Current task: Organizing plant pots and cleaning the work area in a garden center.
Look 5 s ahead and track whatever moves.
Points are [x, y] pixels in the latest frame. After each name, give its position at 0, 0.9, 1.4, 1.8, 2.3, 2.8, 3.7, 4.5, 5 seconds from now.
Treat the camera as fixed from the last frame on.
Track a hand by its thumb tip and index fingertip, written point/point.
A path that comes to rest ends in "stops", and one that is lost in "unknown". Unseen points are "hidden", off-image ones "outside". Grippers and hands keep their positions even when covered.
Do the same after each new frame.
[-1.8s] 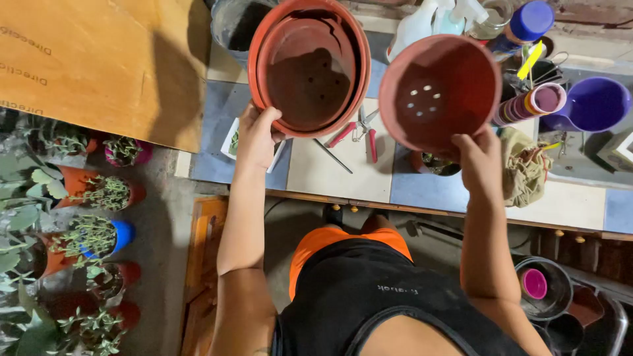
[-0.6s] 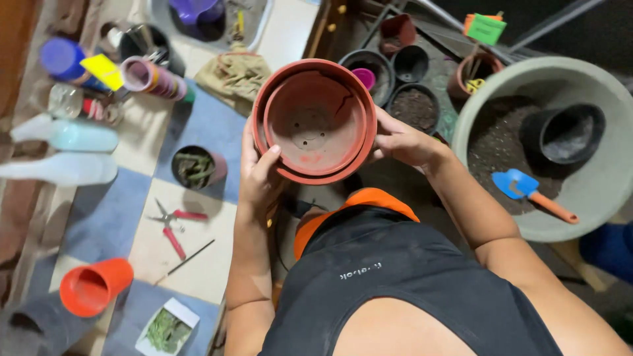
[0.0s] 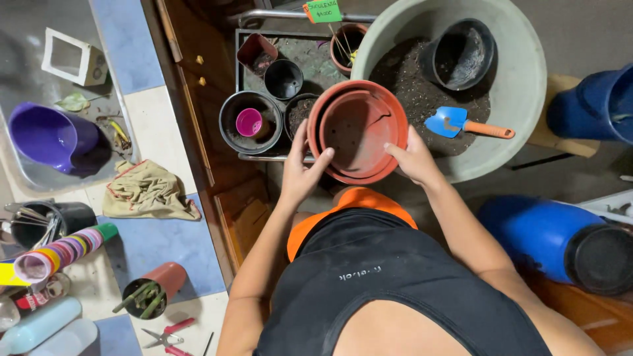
stack of round terracotta-colored pots: [357, 132] [444, 76] [466, 89] [382, 44] [273, 44] [334, 11] [305, 11] [244, 41] [250, 44]
round terracotta-colored pot with drainage holes: [357, 133] [436, 80] [457, 92] [371, 48] [277, 52] [326, 21] [301, 16] [245, 43] [250, 47]
stack of black and orange round pots: [284, 79] [284, 79] [285, 75] [234, 46] [177, 132] [244, 50] [198, 1] [123, 117] [119, 113]
left hand: [333, 152]/[307, 118] [264, 88]/[259, 92] [266, 76]/[267, 75] [213, 56]/[215, 61] [159, 152]/[162, 152] [223, 59]/[229, 64] [176, 19]/[181, 20] [117, 146]/[128, 145] [117, 143]/[126, 137]
right hand: [386, 146]/[392, 123] [454, 110]/[466, 93] [467, 128]/[483, 111] [408, 78]/[411, 58] [301, 45]/[309, 24] [375, 38]/[376, 8] [345, 28]/[342, 5] [266, 53]/[272, 48] [280, 36]/[297, 5]

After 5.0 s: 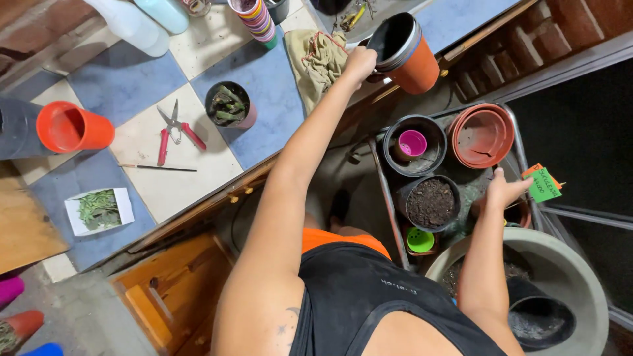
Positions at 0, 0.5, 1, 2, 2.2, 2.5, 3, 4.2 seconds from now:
stack of black and orange round pots: [404, 53] [409, 33] [318, 112] [290, 112] [290, 103] [280, 77] [264, 74] [264, 74]
tall stack of small multicolored pots: [255, 18] [255, 18] [255, 18] [257, 15] [264, 3] [352, 1] [550, 184] [455, 141]
left hand: [370, 56]/[373, 57] [367, 45]/[370, 45] [278, 120]/[275, 114] [263, 126]/[251, 115] [267, 116]/[253, 111] [270, 92]/[252, 96] [353, 182]/[352, 176] [421, 161]/[416, 139]
right hand: [500, 167]/[535, 177] [516, 173]/[551, 177] [385, 89]/[384, 83] [253, 47]/[264, 20] [253, 39]/[261, 20] [331, 28]/outside [490, 186]/[525, 177] [426, 153]/[446, 148]

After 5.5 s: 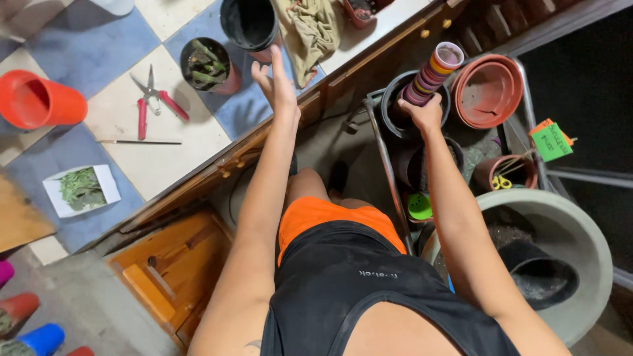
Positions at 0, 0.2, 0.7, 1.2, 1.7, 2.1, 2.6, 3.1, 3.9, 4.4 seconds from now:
stack of black and orange round pots: [251, 24] [251, 24] [307, 48] [423, 103] [420, 96] [407, 80] [337, 53] [299, 65] [413, 104] [414, 106]
tall stack of small multicolored pots: [432, 75] [430, 71] [496, 89] [536, 101] [470, 98] [496, 79] [598, 31] [522, 14] [446, 87] [442, 66]
short stack of small pots with magenta top: [411, 100] [409, 92] [434, 113] [463, 118] [434, 100] [420, 93] [476, 47] [423, 48] [420, 97] [420, 91]
left hand: [273, 50]/[254, 63] [247, 34]/[250, 55] [297, 74]/[282, 51] [419, 125]/[410, 98] [422, 116]/[418, 101] [394, 103]/[379, 78] [314, 71]/[317, 68] [284, 77]/[270, 68] [421, 103]/[407, 99] [391, 52]/[366, 40]
right hand: [400, 101]/[429, 94] [396, 93]/[423, 86] [438, 111]/[455, 101] [479, 126]/[504, 95] [421, 121]/[463, 90] [427, 102]/[453, 81] [508, 56]/[543, 32] [434, 43]/[453, 30] [412, 103]/[443, 84] [422, 107]/[452, 85]

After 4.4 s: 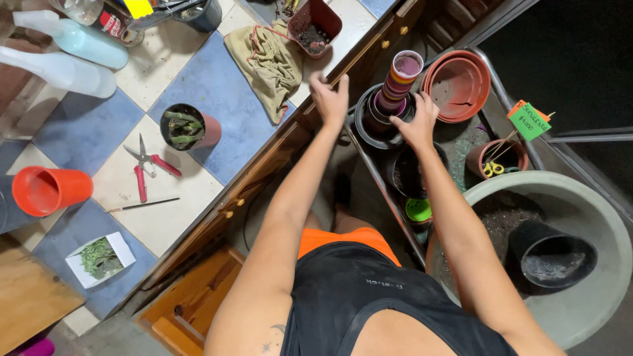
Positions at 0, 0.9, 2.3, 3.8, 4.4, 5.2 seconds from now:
square red-brown pot: [315, 27] [329, 98] [482, 270] [392, 175] [323, 157] [326, 152]
tall stack of small multicolored pots: [401, 78] [399, 85] [399, 85] [399, 85] [397, 83] [390, 89]
left hand: [346, 79]/[322, 73] [318, 135]/[311, 137] [440, 260]/[461, 249] [394, 179]/[390, 157] [305, 159]/[308, 150] [310, 155]/[310, 144]
right hand: [390, 119]/[414, 93] [329, 129]/[346, 92] [466, 284]/[514, 279] [428, 176]/[429, 159] [375, 119]/[406, 102] [374, 123]/[396, 109]

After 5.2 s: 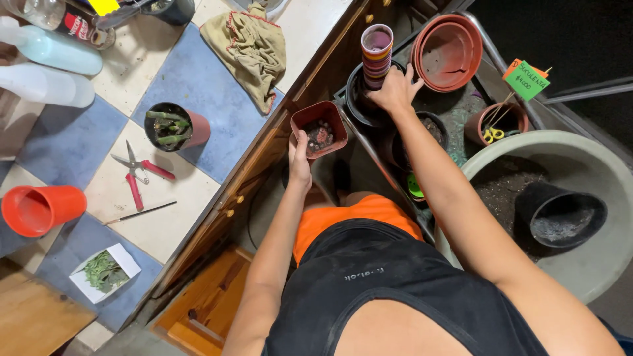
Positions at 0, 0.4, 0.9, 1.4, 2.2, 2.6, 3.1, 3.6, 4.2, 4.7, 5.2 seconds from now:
square red-brown pot: [319, 130] [324, 113] [344, 79] [386, 73] [374, 67] [371, 70] [374, 72] [394, 67] [397, 75] [415, 64] [409, 82]
tall stack of small multicolored pots: [377, 55] [398, 49] [458, 37] [519, 29] [397, 33] [386, 40] [397, 36] [432, 39] [435, 50] [487, 40] [481, 49]
short stack of small pots with magenta top: hidden [378, 81] [398, 70] [427, 63] hidden hidden hidden hidden hidden [424, 59] [418, 76]
left hand: [302, 131]/[301, 122] [311, 111]/[301, 106] [326, 79]/[319, 70] [366, 76]/[365, 74] [365, 73]/[371, 87] [369, 70]/[368, 91] [366, 84]/[366, 87] [384, 76]/[379, 83] [391, 79]/[381, 84] [361, 87]/[350, 82] [403, 109]/[404, 53]
right hand: [365, 92]/[385, 76] [371, 91]/[394, 69] [405, 77]/[435, 54] [443, 72]/[472, 48] [375, 82]/[394, 55] [375, 89]/[390, 44] [382, 87]/[396, 50] [396, 88]/[416, 47] [395, 92]/[423, 61] [426, 77]/[458, 43] [421, 93]/[450, 58]

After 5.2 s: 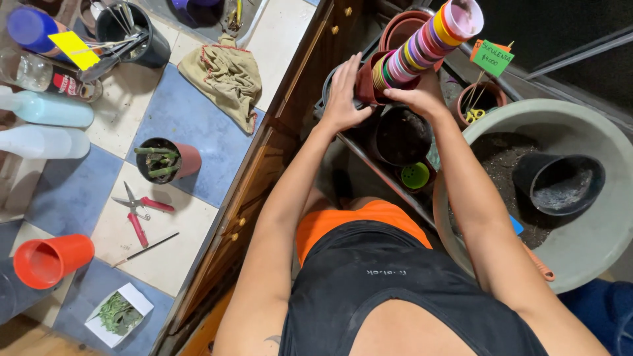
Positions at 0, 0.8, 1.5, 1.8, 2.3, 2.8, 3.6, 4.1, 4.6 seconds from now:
square red-brown pot: [371, 81] [279, 100] [267, 143] [292, 131] [441, 89] [447, 96] [510, 192] [510, 234] [510, 214]
tall stack of small multicolored pots: [432, 40] [364, 47] [347, 65] [325, 88] [325, 88] [332, 81] [333, 90] stops
short stack of small pots with magenta top: [382, 75] [349, 82] [351, 87] stops
left hand: [372, 107]/[360, 56] [291, 123]/[262, 95] [286, 164]/[249, 143] [307, 155]/[273, 129] [367, 122]/[327, 93] [343, 93]/[320, 80] [406, 176]/[406, 175] [407, 173]/[407, 178] [394, 185]/[401, 184]
right hand: [384, 89]/[405, 53] [343, 96]/[356, 57] [340, 102]/[357, 66] [349, 105]/[370, 70] [465, 98]/[458, 103] [474, 99]/[467, 100] [518, 210]/[526, 200] [517, 253]/[520, 246] [516, 231]/[525, 222]

